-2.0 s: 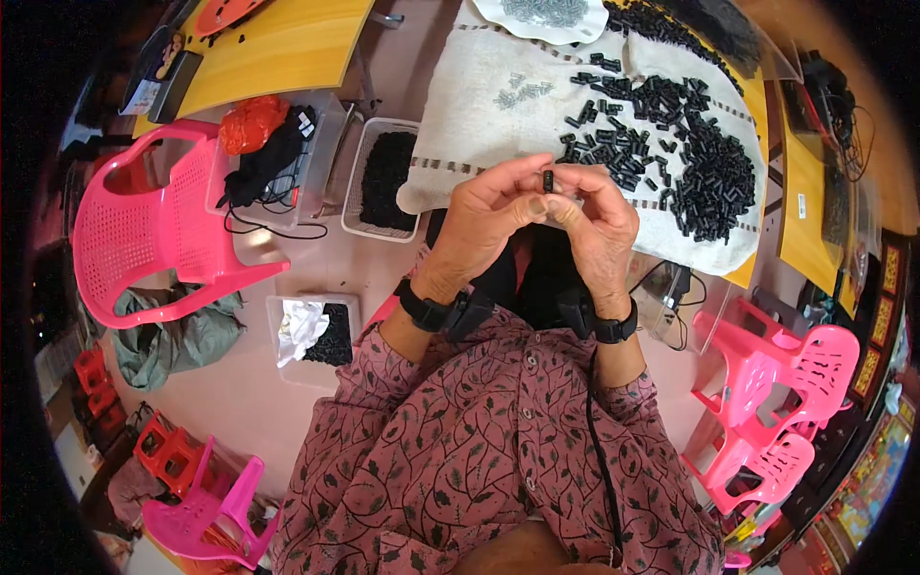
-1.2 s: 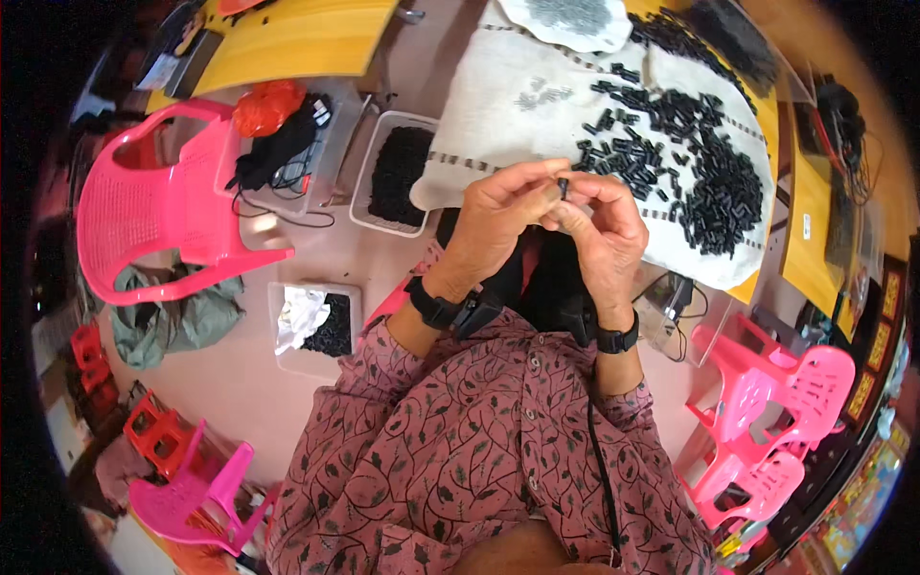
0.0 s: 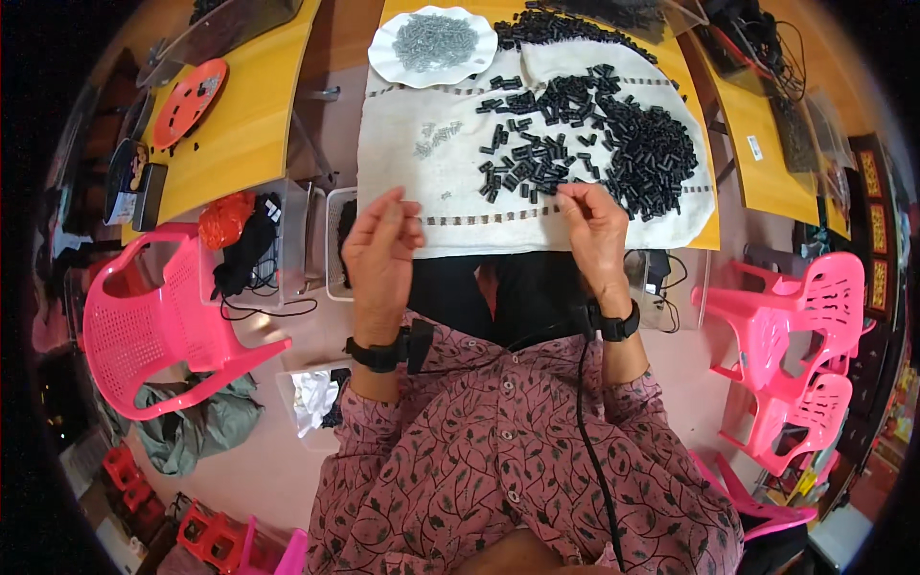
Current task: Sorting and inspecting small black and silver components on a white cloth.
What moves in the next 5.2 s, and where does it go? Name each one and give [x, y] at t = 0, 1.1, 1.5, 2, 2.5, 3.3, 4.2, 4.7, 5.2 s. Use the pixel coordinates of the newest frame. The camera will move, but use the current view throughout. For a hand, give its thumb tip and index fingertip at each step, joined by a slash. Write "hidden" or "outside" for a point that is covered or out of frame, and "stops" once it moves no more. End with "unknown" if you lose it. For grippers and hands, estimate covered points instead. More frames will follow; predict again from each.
small black plastic clip body: hidden hidden [552, 194] [489, 235] [459, 223] [436, 218] [440, 213] stops
left hand: [384, 209]/[393, 190] [456, 227]/[468, 212] [461, 230]/[476, 218] [477, 235]/[489, 223] [443, 223]/[460, 211] [420, 215]/[434, 201] stops
right hand: [565, 199]/[563, 193] [582, 153]/[570, 143] [558, 196]/[562, 189] [495, 241]/[501, 228] [479, 225]/[484, 214] [466, 183]/[447, 163] [472, 175]/[469, 167] [473, 194]/[478, 189] [468, 218]/[466, 214]

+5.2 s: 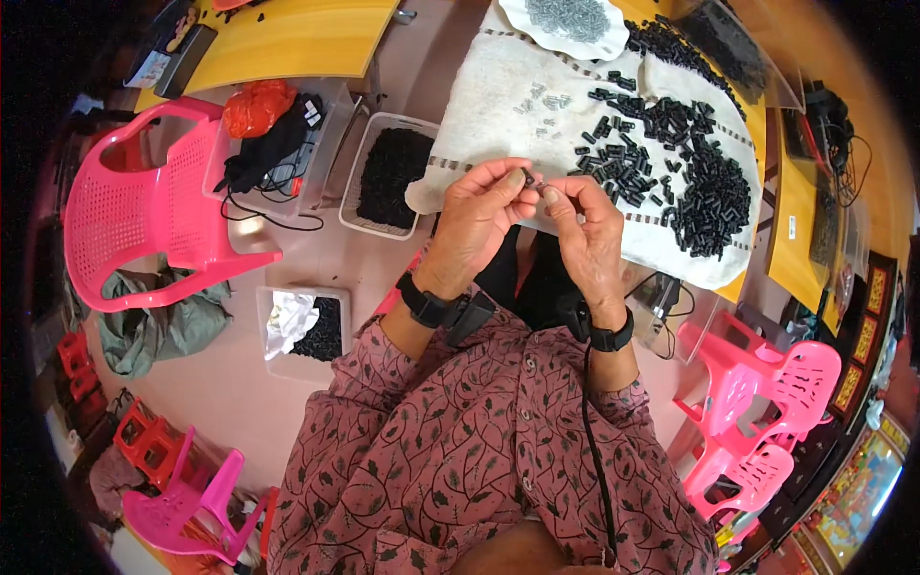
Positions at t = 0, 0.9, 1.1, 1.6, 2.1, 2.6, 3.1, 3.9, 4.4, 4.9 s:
small black plastic clip body: [528, 178] [527, 182] [529, 184] [532, 193] [542, 202] [542, 208] [541, 209] [544, 216] stops
left hand: [510, 175]/[526, 162] [513, 181]/[529, 171] [514, 183]/[531, 173] [516, 190]/[531, 180] [525, 197]/[540, 187] [528, 205]/[544, 193] [528, 204]/[544, 194] [530, 210]/[547, 200] [532, 215]/[549, 205] [535, 216]/[551, 208]
right hand: [552, 194]/[551, 188] [539, 192]/[541, 195] [543, 192]/[542, 199] [620, 199]/[619, 184] [644, 197]/[647, 186] [650, 201]/[653, 189] [637, 211]/[640, 195] [616, 196]/[622, 180] [649, 202]/[652, 195] [665, 214]/[668, 206]

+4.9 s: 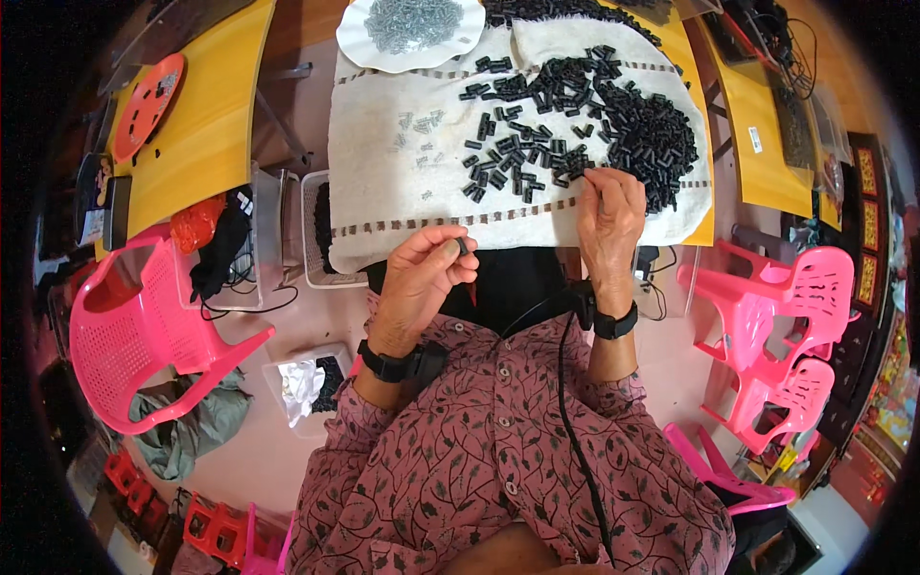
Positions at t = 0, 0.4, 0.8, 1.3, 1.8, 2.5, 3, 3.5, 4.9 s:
left hand: [447, 245]/[461, 230] [448, 244]/[462, 230] [448, 248]/[463, 231] [447, 248]/[461, 234] [448, 249]/[462, 233] [452, 251]/[466, 236] [454, 247]/[466, 227] [457, 247]/[464, 219] [440, 238]/[449, 216]
right hand: [592, 185]/[591, 176] [567, 199]/[567, 190] [548, 197]/[548, 189] [589, 150]/[586, 127] [568, 134]/[548, 107] [584, 131]/[578, 121] [568, 107]/[569, 103] [564, 107]/[568, 101] [470, 250]/[473, 235]

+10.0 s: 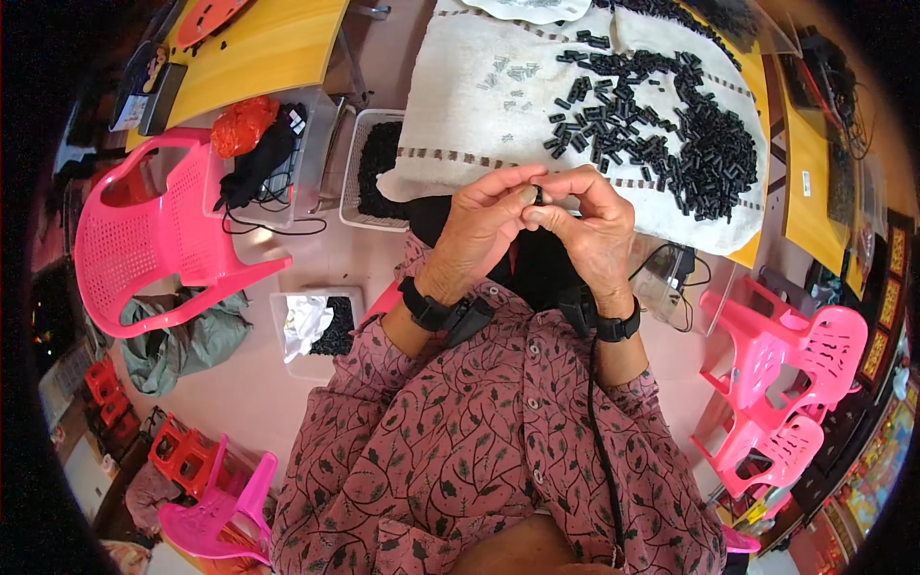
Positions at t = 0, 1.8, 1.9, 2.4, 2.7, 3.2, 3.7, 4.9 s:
left hand: [524, 192]/[538, 167] [366, 147]/[363, 134] [350, 149]/[346, 139] [383, 144]/[389, 130] [538, 192]/[551, 181] [559, 248]/[568, 236] [553, 245]/[559, 234] [558, 180]/[562, 170]
right hand: [530, 210]/[547, 190] [556, 198]/[559, 181] [558, 197]/[561, 180] [570, 201]/[570, 192] [579, 198]/[580, 191] [630, 158]/[633, 154] [627, 127]/[628, 123] [610, 193]/[616, 189]

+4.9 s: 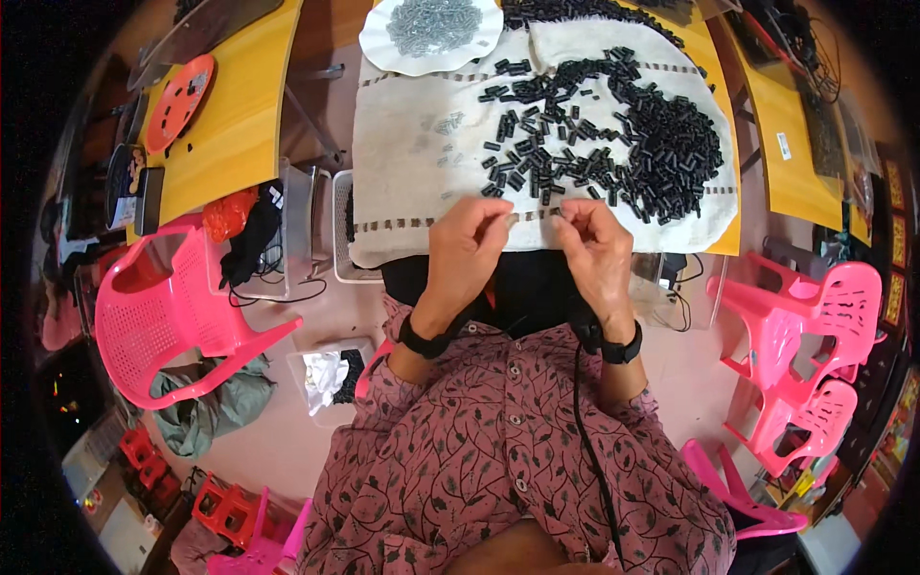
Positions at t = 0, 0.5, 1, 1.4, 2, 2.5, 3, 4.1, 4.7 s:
small black plastic clip body: hidden hidden hidden [521, 186] [449, 203] [437, 206] [437, 202] [446, 202] [452, 207]
left hand: [505, 219]/[508, 208] [519, 188]/[507, 171] [526, 189]/[516, 172] [525, 192]/[518, 175] [434, 212]/[449, 194] [419, 210]/[438, 194] [419, 206]/[434, 188] [427, 207]/[439, 189] [431, 208]/[441, 190]
right hand: [560, 219]/[567, 213] [554, 225]/[559, 217] [557, 226]/[557, 213] [554, 225]/[554, 210] [494, 168]/[484, 155] [481, 153]/[482, 148] [490, 161]/[495, 155] [471, 212]/[476, 214] [465, 217]/[471, 222]

